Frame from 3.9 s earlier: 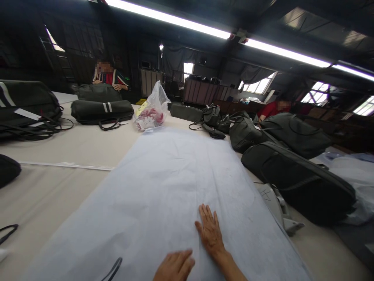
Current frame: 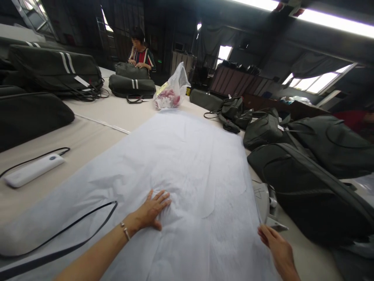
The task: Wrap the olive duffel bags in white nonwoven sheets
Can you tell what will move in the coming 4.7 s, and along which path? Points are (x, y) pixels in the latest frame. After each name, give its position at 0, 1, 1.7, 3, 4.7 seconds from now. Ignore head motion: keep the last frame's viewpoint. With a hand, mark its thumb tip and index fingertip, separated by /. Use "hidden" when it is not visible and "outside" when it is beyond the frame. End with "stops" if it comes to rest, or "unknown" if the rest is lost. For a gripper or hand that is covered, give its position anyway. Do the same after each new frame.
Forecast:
white nonwoven sheet: (175, 191) (168, 182) (169, 168) (171, 190) (172, 189)
left hand: (157, 230)/(171, 203) (165, 234)/(173, 203) (168, 169)/(168, 157) (153, 272)/(157, 253) (148, 264)/(156, 255)

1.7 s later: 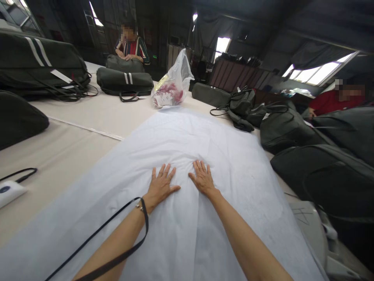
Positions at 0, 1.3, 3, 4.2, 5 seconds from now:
white nonwoven sheet: (178, 183) hidden outside hidden hidden
left hand: (178, 187)/(176, 170) outside outside outside unknown
right hand: (190, 174)/(194, 163) outside outside outside/(174, 264) outside

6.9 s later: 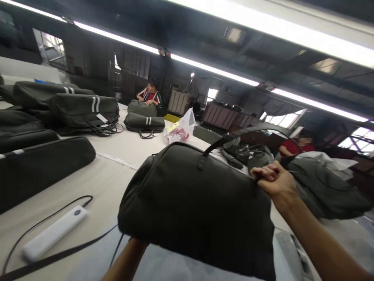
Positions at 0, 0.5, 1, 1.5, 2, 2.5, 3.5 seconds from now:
olive duffel bag with white stripes and tag: (199, 207) (214, 218) (210, 169) (215, 200) (201, 205) (202, 207) (205, 214)
right hand: (272, 163)/(277, 171) (225, 138)/(224, 146) (233, 113)/(238, 126) (204, 143)/(210, 152) (201, 168)/(200, 161) outside/(192, 255) (239, 179)/(237, 177)

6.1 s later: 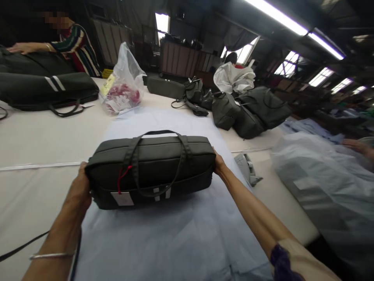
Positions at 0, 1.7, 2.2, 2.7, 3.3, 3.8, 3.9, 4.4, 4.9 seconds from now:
olive duffel bag with white stripes and tag: (152, 170) (143, 217) (146, 190) (131, 211) (131, 211) (145, 190) (146, 188) (155, 189) (155, 189)
right hand: (212, 146)/(204, 151) (216, 172)/(207, 176) (209, 158)/(201, 161) (228, 172)/(218, 172) (206, 197)/(207, 189) (199, 200)/(202, 188) (199, 201)/(202, 188) (206, 201)/(204, 195) (218, 175)/(218, 167)

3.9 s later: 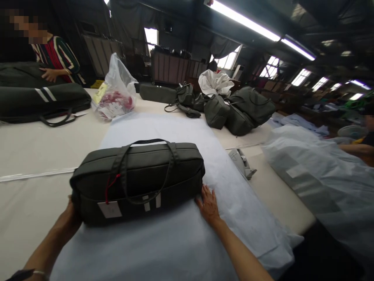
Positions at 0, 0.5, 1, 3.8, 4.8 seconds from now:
white nonwoven sheet: (161, 222) (161, 222) (161, 222) (150, 140) (147, 166)
olive duffel bag with white stripes and tag: (139, 182) (148, 183) (148, 183) hidden (135, 202)
left hand: (74, 192)/(89, 186) (84, 203)/(93, 197) (54, 199)/(46, 189) unknown
right hand: (197, 198)/(199, 186) (203, 198)/(201, 192) (212, 169)/(212, 162) (166, 117)/(167, 116) (192, 183)/(194, 192)

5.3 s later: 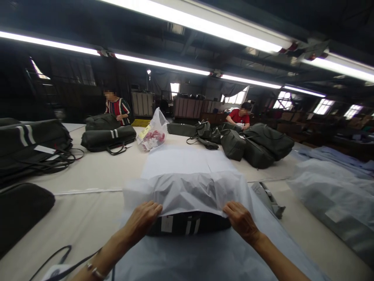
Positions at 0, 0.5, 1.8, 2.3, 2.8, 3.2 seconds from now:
white nonwoven sheet: (187, 195) (183, 196) (187, 202) (182, 230) (177, 247) (179, 251)
left hand: (154, 213)/(157, 217) (158, 216)/(159, 216) (194, 204)/(197, 183) (194, 208)/(198, 185) stops
right hand: (228, 209)/(226, 216) (198, 182)/(196, 174) (199, 203)/(198, 184) outside/(255, 276) outside outside

